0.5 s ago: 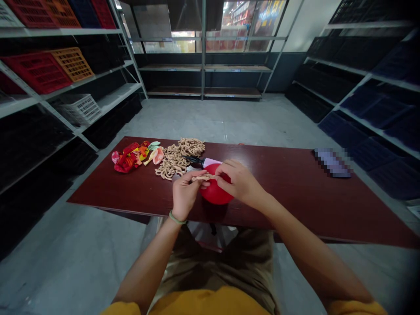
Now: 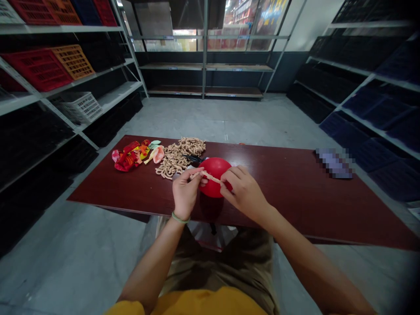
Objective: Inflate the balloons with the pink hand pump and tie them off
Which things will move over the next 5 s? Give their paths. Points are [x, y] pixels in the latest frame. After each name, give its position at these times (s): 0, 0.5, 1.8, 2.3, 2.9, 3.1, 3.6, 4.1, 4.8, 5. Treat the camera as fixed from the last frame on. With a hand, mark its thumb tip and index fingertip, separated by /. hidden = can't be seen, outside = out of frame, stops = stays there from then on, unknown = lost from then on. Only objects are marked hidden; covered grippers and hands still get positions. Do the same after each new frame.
red balloon: [215, 177] [221, 163] [219, 138] hidden hidden hidden hidden hidden hidden hidden
peach balloon: [157, 154] [157, 154] [157, 154] [155, 152] [162, 150] [176, 158] [202, 160] [164, 152] [171, 151] [172, 153]
pink hand pump: [196, 161] [196, 161] [196, 161] [196, 161] [196, 161] [196, 161] [196, 161] [210, 150] [195, 154] [193, 155]
beige string piece: [209, 176] [202, 169] hidden hidden hidden hidden hidden hidden hidden hidden
left hand: [202, 171]/[202, 168] [196, 166]/[194, 163] [150, 163]/[151, 158] [140, 163]/[143, 161] [136, 159]/[145, 156] [168, 162]/[181, 163] [203, 150]/[207, 155] [168, 148]/[170, 143] [175, 147]/[177, 144] [177, 148]/[183, 148]
right hand: [223, 183]/[223, 186] [229, 173]/[237, 157] [220, 130]/[235, 120] [153, 163]/[153, 162] [161, 138]/[160, 140] [170, 144]/[167, 146] [220, 157]/[218, 151] [220, 170]/[215, 156] [212, 176]/[207, 161] [211, 177]/[206, 161]

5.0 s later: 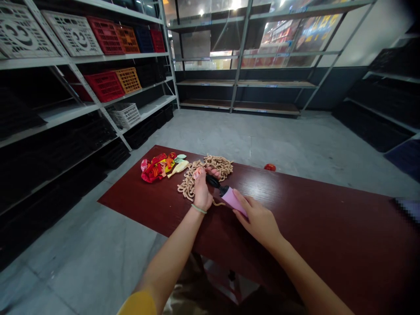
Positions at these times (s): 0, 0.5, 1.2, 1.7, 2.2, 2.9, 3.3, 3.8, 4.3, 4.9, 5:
peach balloon: [198, 172] [174, 173] [191, 163] [188, 162] [189, 164] [181, 163] [190, 162] [184, 162] [183, 160] [177, 161] [183, 163]
pink hand pump: [232, 199] [239, 216] [231, 214] [231, 213] [248, 234] [242, 228] [226, 207] [249, 228] [239, 223] [223, 207] [226, 210]
left hand: [204, 169]/[210, 170] [187, 168]/[191, 174] [201, 170]/[206, 176] [200, 171]/[205, 177] [198, 169]/[203, 174] [189, 167]/[195, 173] [201, 171]/[205, 177] [192, 168]/[198, 173] stops
right hand: [238, 210]/[235, 190] [252, 228]/[244, 206] [238, 229]/[241, 205] [236, 225]/[240, 204] [258, 251]/[259, 224] [251, 242]/[250, 216] [229, 218]/[233, 197] [257, 243]/[257, 217] [246, 238]/[246, 213] [227, 219]/[230, 197] [231, 224]/[233, 201]

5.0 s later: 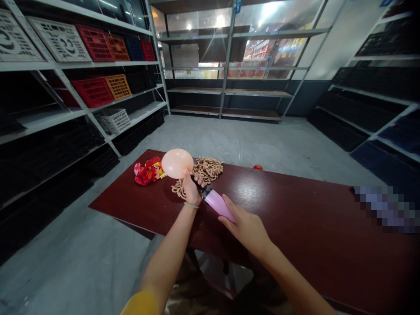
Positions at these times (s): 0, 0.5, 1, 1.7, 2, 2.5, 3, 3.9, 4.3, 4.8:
peach balloon: [177, 164] [175, 162] [175, 159] [177, 158] [178, 159] [178, 159] [177, 159] [171, 160] [182, 161] [200, 165]
pink hand pump: [217, 203] [230, 215] [232, 220] [225, 214] [234, 222] [224, 213] [214, 203] [222, 181] stops
left hand: [187, 168]/[193, 174] [188, 169]/[194, 174] [188, 168]/[193, 173] [191, 169]/[195, 174] [190, 169]/[195, 175] [191, 169]/[195, 175] [191, 170]/[196, 176] [180, 180]/[185, 185] [188, 186]/[191, 193] [192, 190]/[194, 200]
right hand: [222, 216]/[224, 196] [237, 226]/[236, 205] [241, 237]/[239, 212] [232, 229]/[233, 206] [241, 235]/[241, 213] [231, 227]/[231, 205] [218, 214]/[221, 195] [231, 189]/[227, 176] [227, 190]/[227, 176] [218, 190]/[217, 187]

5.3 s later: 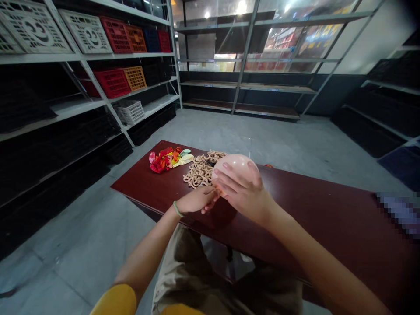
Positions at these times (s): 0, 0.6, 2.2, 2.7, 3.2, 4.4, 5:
peach balloon: [236, 175] [284, 209] [253, 211] [251, 219] [250, 207] [253, 169] [266, 193]
beige string piece: [216, 190] [216, 190] [216, 190] hidden hidden [251, 179] [262, 184]
left hand: [221, 192]/[215, 201] [252, 208]/[240, 216] [217, 200]/[216, 199] [220, 203]/[219, 204] [221, 194]/[224, 194] [249, 174]/[241, 174] [256, 188]/[250, 189]
right hand: [226, 191]/[213, 183] [248, 208]/[246, 205] [225, 203]/[226, 206] [210, 186]/[220, 190] unknown

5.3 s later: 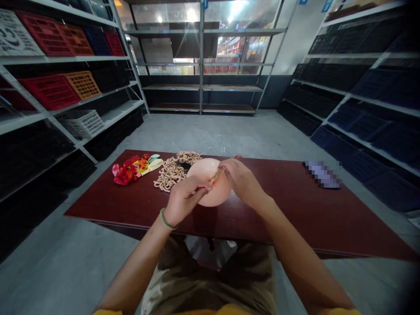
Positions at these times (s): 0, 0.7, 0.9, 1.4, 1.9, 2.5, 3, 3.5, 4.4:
peach balloon: [209, 182] [211, 195] [212, 196] [218, 206] [224, 209] [222, 210] [219, 204] [216, 203] [215, 203]
beige string piece: [215, 178] [211, 181] [213, 180] [211, 184] [214, 185] [201, 190] stops
left hand: [208, 188]/[211, 187] [205, 185]/[206, 186] [205, 183]/[207, 181] [208, 191]/[209, 191] [210, 193]/[209, 198] [209, 195]/[209, 203] [205, 189]/[205, 195] [202, 188]/[203, 194] [206, 188]/[201, 193]
right hand: [226, 169]/[218, 170] [225, 178]/[219, 181] [225, 179]/[219, 181] [220, 178]/[211, 175] [222, 177]/[217, 179] [200, 184]/[202, 183] [212, 187]/[210, 189] [209, 187]/[209, 190] [208, 190]/[210, 194]

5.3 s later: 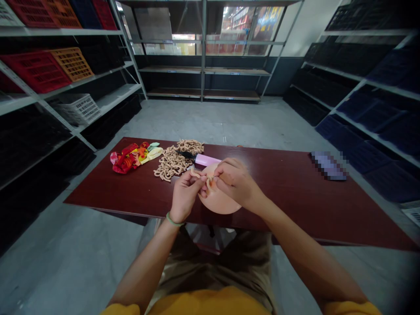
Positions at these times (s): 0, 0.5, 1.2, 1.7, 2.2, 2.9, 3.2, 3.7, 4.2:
peach balloon: [220, 190] [216, 180] [223, 152] [241, 132] hidden hidden hidden hidden hidden
beige string piece: [205, 179] [206, 178] [206, 173] [213, 149] hidden hidden hidden hidden hidden
orange balloon: hidden hidden hidden hidden hidden hidden [137, 153] [137, 150] [150, 153]
left hand: [207, 177]/[204, 177] [203, 174]/[200, 179] [203, 170]/[203, 172] [200, 152]/[199, 147] [191, 160]/[194, 159] [178, 153]/[181, 150] [146, 161]/[148, 158] [128, 165]/[132, 163] [144, 162]/[151, 165]
right hand: [217, 177]/[216, 180] [221, 183]/[220, 185] [244, 161]/[243, 146] [241, 142]/[263, 135] unknown

